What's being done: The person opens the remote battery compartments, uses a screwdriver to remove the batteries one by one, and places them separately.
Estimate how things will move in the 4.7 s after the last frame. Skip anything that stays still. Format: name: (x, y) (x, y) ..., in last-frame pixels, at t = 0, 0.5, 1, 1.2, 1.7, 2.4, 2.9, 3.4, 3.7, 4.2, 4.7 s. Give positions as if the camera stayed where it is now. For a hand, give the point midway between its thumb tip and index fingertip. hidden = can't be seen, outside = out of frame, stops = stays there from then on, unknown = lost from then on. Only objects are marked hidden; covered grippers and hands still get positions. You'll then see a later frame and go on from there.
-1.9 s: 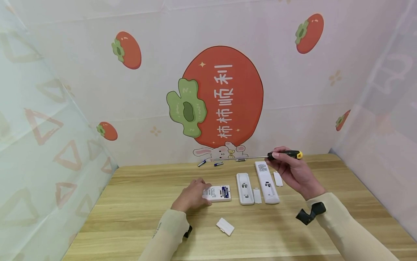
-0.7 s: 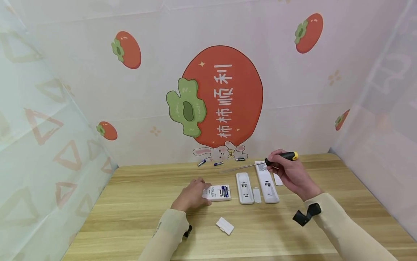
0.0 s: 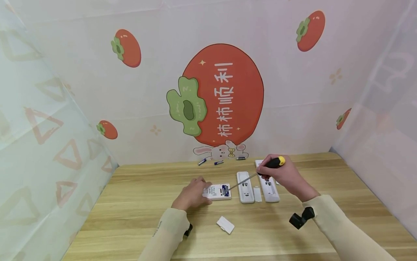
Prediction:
black and yellow screwdriver: (260, 172) (259, 174) (256, 175) (254, 173) (248, 169) (240, 164) (228, 166) (222, 169) (225, 173) (228, 174) (230, 176)
right hand: (256, 170) (254, 173) (251, 173) (250, 171) (244, 166) (232, 159) (221, 162) (216, 171) (218, 175) (221, 178) (224, 180)

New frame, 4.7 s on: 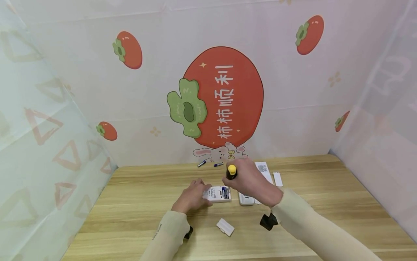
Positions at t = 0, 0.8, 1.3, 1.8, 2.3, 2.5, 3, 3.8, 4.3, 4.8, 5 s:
black and yellow screwdriver: (231, 178) (234, 180) (237, 179) (238, 176) (243, 172) (244, 171) (248, 168) (247, 168) (245, 169) stops
blue and silver battery: (227, 193) (207, 238) stops
right hand: (224, 181) (227, 185) (228, 184) (230, 181) (234, 175) (237, 174) (241, 169) (240, 169) (237, 171) stops

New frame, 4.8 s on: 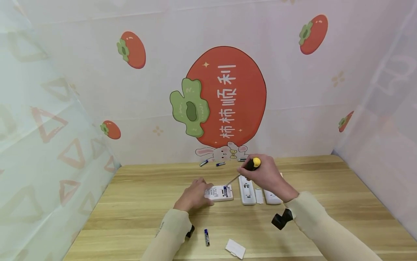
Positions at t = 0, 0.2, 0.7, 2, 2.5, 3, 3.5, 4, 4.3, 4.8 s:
black and yellow screwdriver: (245, 170) (245, 169) (243, 170) (237, 160) (238, 159) (236, 159) (234, 158) (238, 157) (242, 157) (244, 157)
right hand: (237, 172) (237, 171) (236, 171) (231, 156) (232, 153) (230, 157) (227, 157) (232, 153) (236, 153) (237, 156)

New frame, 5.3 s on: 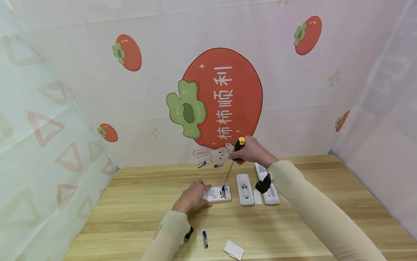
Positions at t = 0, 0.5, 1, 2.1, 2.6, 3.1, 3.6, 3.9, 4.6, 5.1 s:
right hand: (228, 157) (225, 163) (224, 159) (222, 151) (225, 151) (224, 148) (223, 153) (222, 156) (219, 161) (219, 162)

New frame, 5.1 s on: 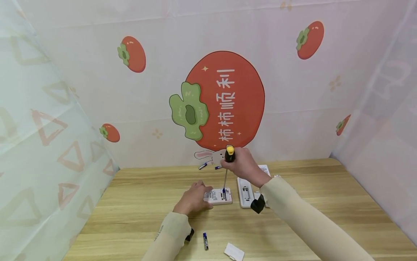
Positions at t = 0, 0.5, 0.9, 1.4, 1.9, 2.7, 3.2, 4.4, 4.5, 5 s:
black and yellow screwdriver: (228, 164) (229, 162) (232, 161) (236, 159) (236, 160) (235, 161) (233, 160) (228, 156) (228, 156) (232, 154)
right hand: (221, 163) (221, 161) (226, 159) (231, 156) (230, 156) (226, 160) (226, 159) (220, 150) (220, 149) (226, 149)

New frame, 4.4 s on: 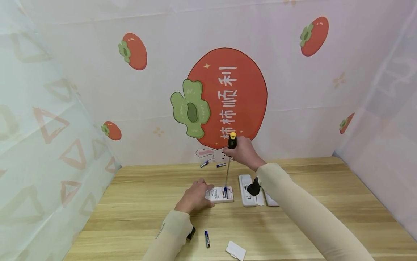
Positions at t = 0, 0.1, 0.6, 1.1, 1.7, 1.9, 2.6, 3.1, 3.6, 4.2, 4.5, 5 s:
black and yellow screwdriver: (230, 154) (230, 154) (234, 153) (236, 154) (236, 152) (238, 153) (229, 165) (230, 171) (233, 166) (234, 162) (232, 160) (229, 159)
right hand: (222, 149) (222, 148) (228, 147) (230, 149) (229, 147) (229, 146) (221, 163) (222, 171) (226, 165) (228, 160) (225, 157) (222, 157)

